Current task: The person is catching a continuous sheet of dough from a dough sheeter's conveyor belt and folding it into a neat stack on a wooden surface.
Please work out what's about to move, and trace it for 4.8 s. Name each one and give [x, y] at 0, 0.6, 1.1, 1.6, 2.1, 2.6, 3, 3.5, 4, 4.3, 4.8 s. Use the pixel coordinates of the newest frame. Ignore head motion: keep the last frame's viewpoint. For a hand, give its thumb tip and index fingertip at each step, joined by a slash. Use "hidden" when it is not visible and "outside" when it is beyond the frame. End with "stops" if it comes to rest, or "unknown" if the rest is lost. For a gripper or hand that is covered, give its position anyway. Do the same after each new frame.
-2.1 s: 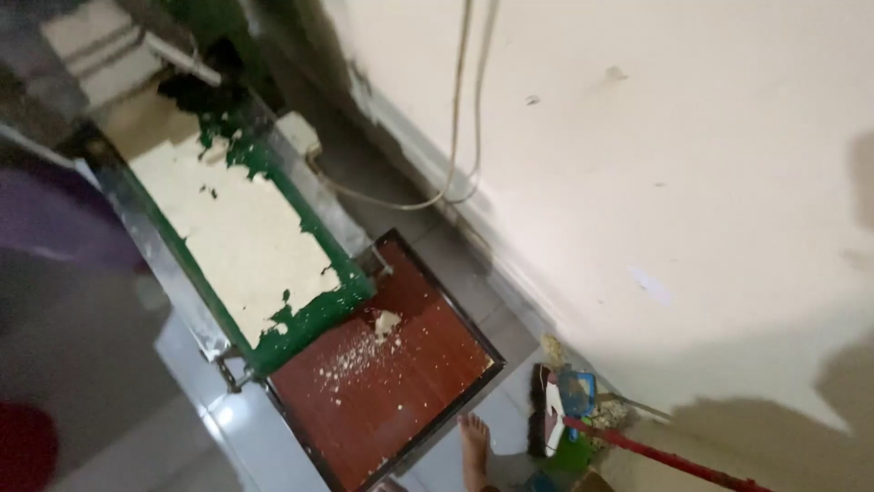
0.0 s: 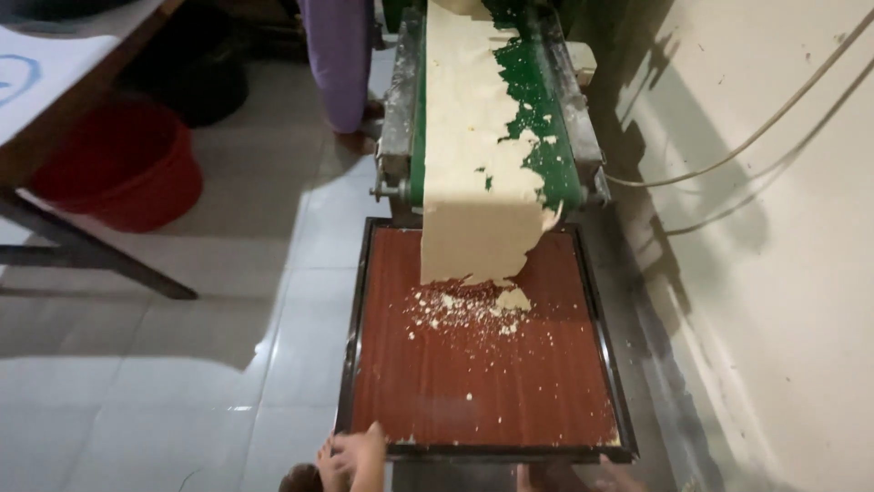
long pale dough sheet: [471, 157] [471, 157] [471, 157] [471, 157] [475, 197] [472, 171] [472, 171] [468, 171] [476, 164] [481, 167] [489, 183]

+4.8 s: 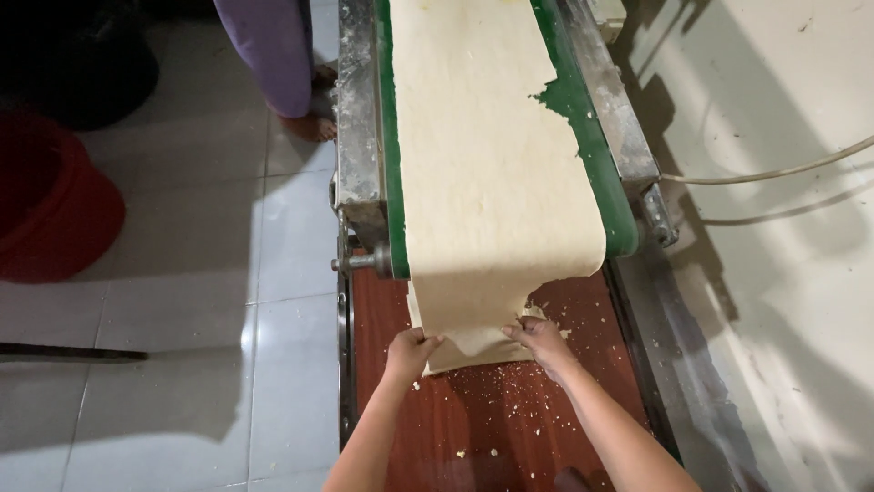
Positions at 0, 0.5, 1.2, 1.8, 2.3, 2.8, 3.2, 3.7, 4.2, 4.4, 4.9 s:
left hand: [443, 340]/[438, 346] [435, 349]/[428, 347] [455, 305]/[437, 290] [450, 327]/[442, 331] [443, 365]/[430, 363] [437, 387]/[424, 374] [427, 326]/[393, 299] [460, 293]/[441, 312] [449, 324]/[445, 329] [446, 337]/[442, 341] [443, 369]/[432, 371]
right hand: [497, 326]/[511, 335] [498, 350]/[508, 343] [543, 289]/[564, 282] [537, 312]/[539, 309] [527, 339]/[530, 341] [524, 357]/[535, 346] [533, 319]/[567, 281] [557, 279]/[571, 270] [544, 311]/[546, 308] [539, 322]/[543, 325] [527, 356]/[535, 356]

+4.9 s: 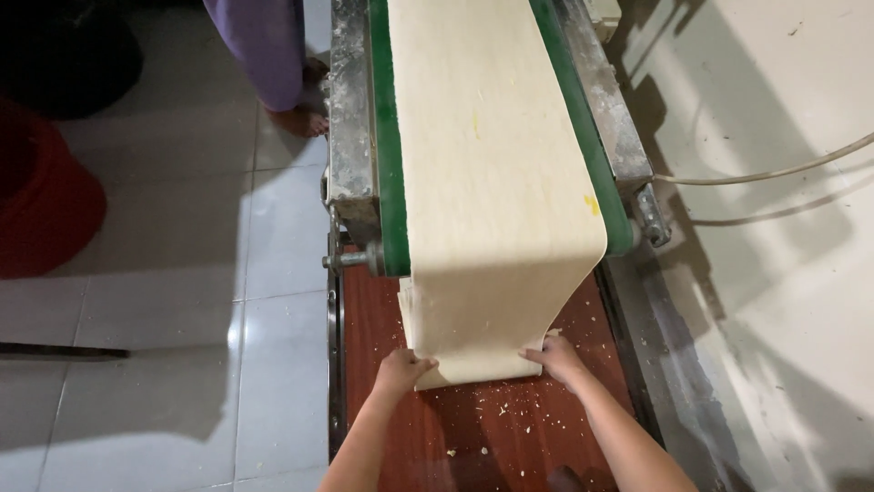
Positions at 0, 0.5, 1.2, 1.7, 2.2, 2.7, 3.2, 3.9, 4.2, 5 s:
long pale dough sheet: [494, 198] [496, 200] [498, 202] [499, 204] [503, 228] stops
left hand: [434, 365]/[422, 367] [431, 375]/[410, 379] [452, 303]/[427, 279] [448, 296]/[444, 297] [446, 305]/[439, 314] [433, 338]/[424, 343] [422, 331]/[396, 300] [449, 298]/[441, 311] [447, 321]/[438, 331] [442, 373]/[418, 374]
right hand: [518, 352]/[525, 352] [516, 367]/[536, 375] [547, 290]/[567, 266] [550, 279]/[562, 274] [543, 292]/[554, 292] [528, 323]/[530, 326] [534, 312]/[548, 325] [545, 293]/[555, 295] [529, 311]/[540, 327] [522, 367]/[539, 372]

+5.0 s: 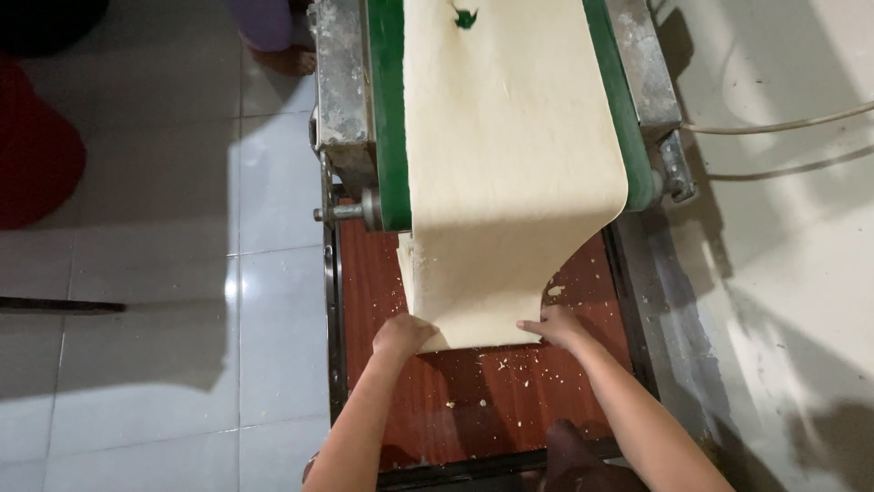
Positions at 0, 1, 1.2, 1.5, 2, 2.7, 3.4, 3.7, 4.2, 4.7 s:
left hand: [439, 329]/[415, 329] [449, 253]/[437, 239] [451, 257]/[437, 261] [439, 270]/[426, 283] [432, 308]/[423, 310] [431, 329]/[416, 335] [417, 308]/[402, 302] [458, 260]/[426, 236] [452, 263]/[441, 279] [442, 301]/[436, 300]
right hand: [521, 323]/[537, 328] [564, 239]/[579, 236] [557, 243]/[572, 237] [550, 254]/[560, 258] [528, 298]/[532, 297] [517, 336]/[529, 341] [539, 300]/[548, 296] [568, 247]/[591, 226] [556, 254]/[569, 243] [535, 289]/[537, 287]

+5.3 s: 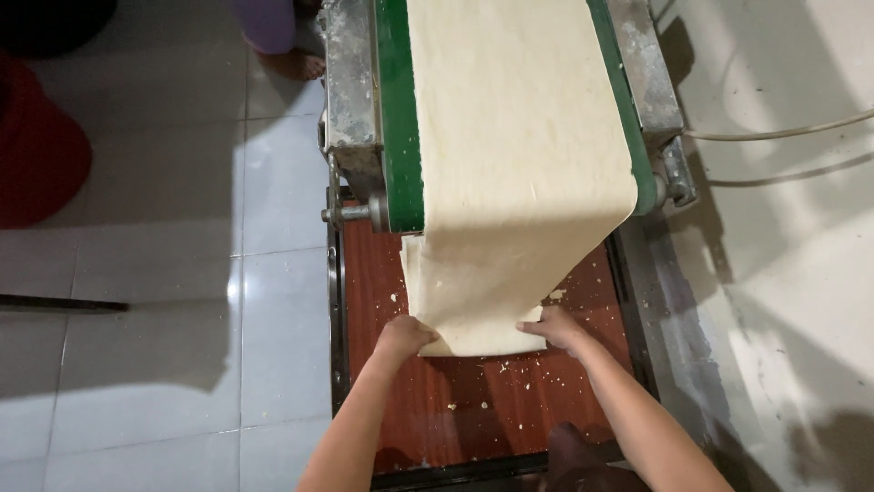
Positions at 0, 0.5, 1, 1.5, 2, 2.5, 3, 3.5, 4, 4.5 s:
left hand: [436, 341]/[423, 337] [437, 344]/[410, 342] [428, 279]/[402, 258] [448, 279]/[438, 276] [440, 305]/[432, 307] [441, 335]/[430, 332] [436, 337]/[425, 331] [433, 271]/[406, 246] [449, 266]/[439, 272] [452, 275]/[446, 288]
right hand: [520, 328]/[531, 327] [518, 333]/[535, 340] [581, 252]/[604, 253] [554, 265]/[559, 260] [537, 304]/[557, 300] [537, 329]/[554, 325] [534, 329]/[547, 314] [564, 265]/[573, 244] [562, 263]/[564, 250] [552, 277]/[553, 264]

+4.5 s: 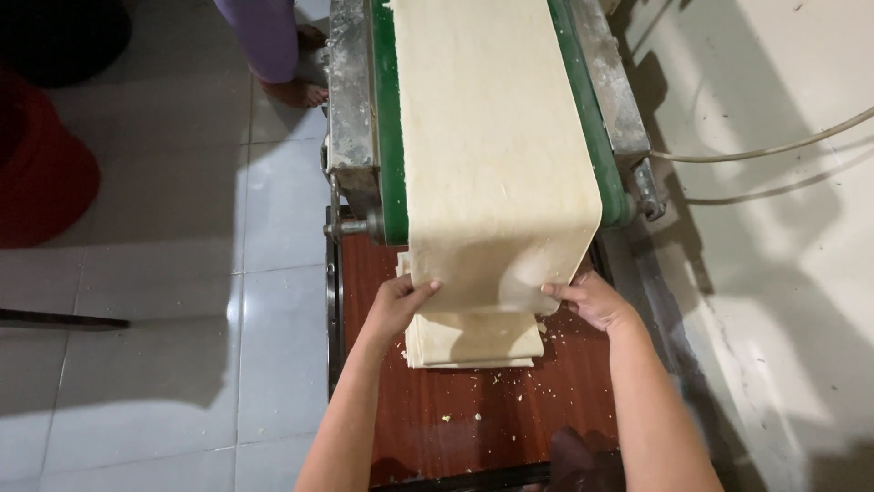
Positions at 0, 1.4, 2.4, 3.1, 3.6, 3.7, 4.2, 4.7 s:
left hand: [442, 284]/[438, 297] [425, 353]/[402, 353] [443, 276]/[425, 267] [433, 286]/[427, 298] [435, 324]/[426, 331] [433, 332]/[427, 335] [431, 349]/[411, 349] [430, 303]/[398, 272]
right hand: [536, 286]/[538, 275] [521, 343]/[527, 340] [548, 254]/[556, 242] [535, 287]/[536, 270] [527, 326]/[532, 314] [524, 331]/[531, 321] [520, 343]/[533, 332] [536, 285]/[554, 259]

